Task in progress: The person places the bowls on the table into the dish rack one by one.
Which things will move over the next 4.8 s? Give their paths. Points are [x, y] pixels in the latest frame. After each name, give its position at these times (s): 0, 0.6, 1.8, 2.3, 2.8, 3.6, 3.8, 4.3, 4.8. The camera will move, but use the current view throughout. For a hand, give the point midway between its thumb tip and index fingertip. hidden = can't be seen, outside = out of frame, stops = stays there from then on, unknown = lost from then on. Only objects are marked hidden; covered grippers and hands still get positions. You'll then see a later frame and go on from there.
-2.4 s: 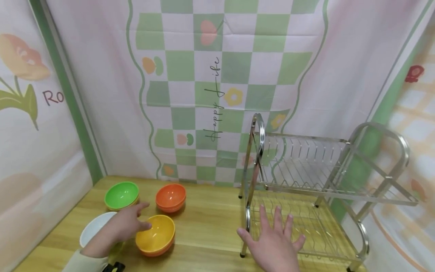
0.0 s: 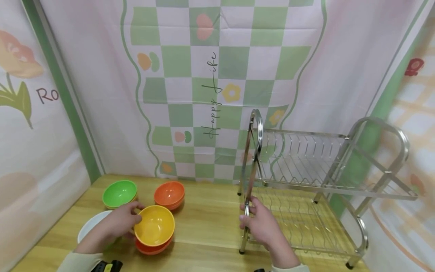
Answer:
yellow bowl: [155, 226] [158, 218] [174, 219] [181, 221] [191, 227] [207, 229] [207, 229] [208, 227] [210, 228]
left hand: [153, 214] [154, 213] [169, 206] [176, 209] [186, 213] [200, 215] [201, 214] stops
right hand: [252, 204] [252, 205] [252, 204] [252, 205] [252, 205] [263, 206] [270, 208] [243, 209] [236, 216]

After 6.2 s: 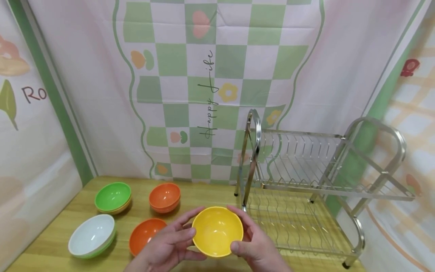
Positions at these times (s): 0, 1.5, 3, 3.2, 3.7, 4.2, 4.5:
yellow bowl: [217, 231] [282, 218] [264, 219] [262, 220] stops
left hand: [210, 218] [253, 211] stops
right hand: [237, 219] [295, 213] [271, 217] [270, 217] [266, 218] [265, 216] unknown

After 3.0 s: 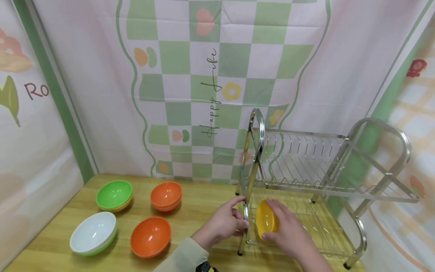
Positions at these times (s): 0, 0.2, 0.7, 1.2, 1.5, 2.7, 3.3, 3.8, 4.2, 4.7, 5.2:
yellow bowl: [266, 219] [264, 220] [261, 221] [260, 221] [261, 220] [266, 214] [262, 197] [258, 194] stops

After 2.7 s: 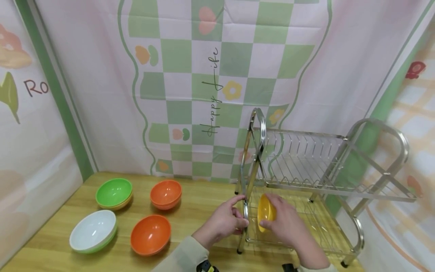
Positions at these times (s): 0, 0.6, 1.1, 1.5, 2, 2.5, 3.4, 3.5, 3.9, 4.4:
yellow bowl: [266, 212] [262, 196] [258, 193] stops
left hand: [256, 209] [256, 209] [256, 209] [256, 209] [256, 209] [255, 210] [220, 224] [203, 220] [159, 215] [144, 229]
right hand: [272, 207] [269, 196] [264, 184] [263, 185] [264, 195] [277, 194] [256, 199] [254, 199] [253, 205] [252, 206]

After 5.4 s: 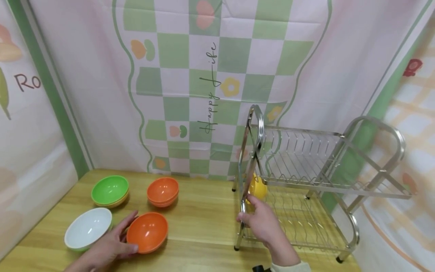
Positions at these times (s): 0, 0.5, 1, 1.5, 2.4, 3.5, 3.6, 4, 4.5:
orange bowl: [148, 232] [150, 232] [157, 231] [158, 229] [182, 235] [192, 235] stops
left hand: [147, 229] [152, 228] [159, 228] [161, 227] [183, 229] [195, 230] [195, 229] [196, 229] [197, 227]
right hand: [249, 204] [249, 204] [249, 204] [249, 204] [249, 204] [252, 203] [253, 203] [242, 211] [232, 212]

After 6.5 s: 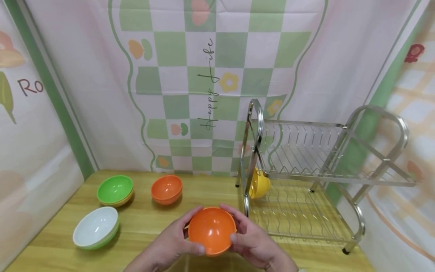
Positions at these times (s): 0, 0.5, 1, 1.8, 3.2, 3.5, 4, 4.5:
orange bowl: [212, 231] [219, 229] [235, 224] [280, 208] [286, 195] [282, 194] [278, 190] [277, 188]
left hand: [214, 224] [222, 222] [236, 218] [252, 202] [258, 202] stops
right hand: [233, 219] [240, 218] [255, 213] [297, 201] [292, 188] [288, 186] [284, 186] [281, 183]

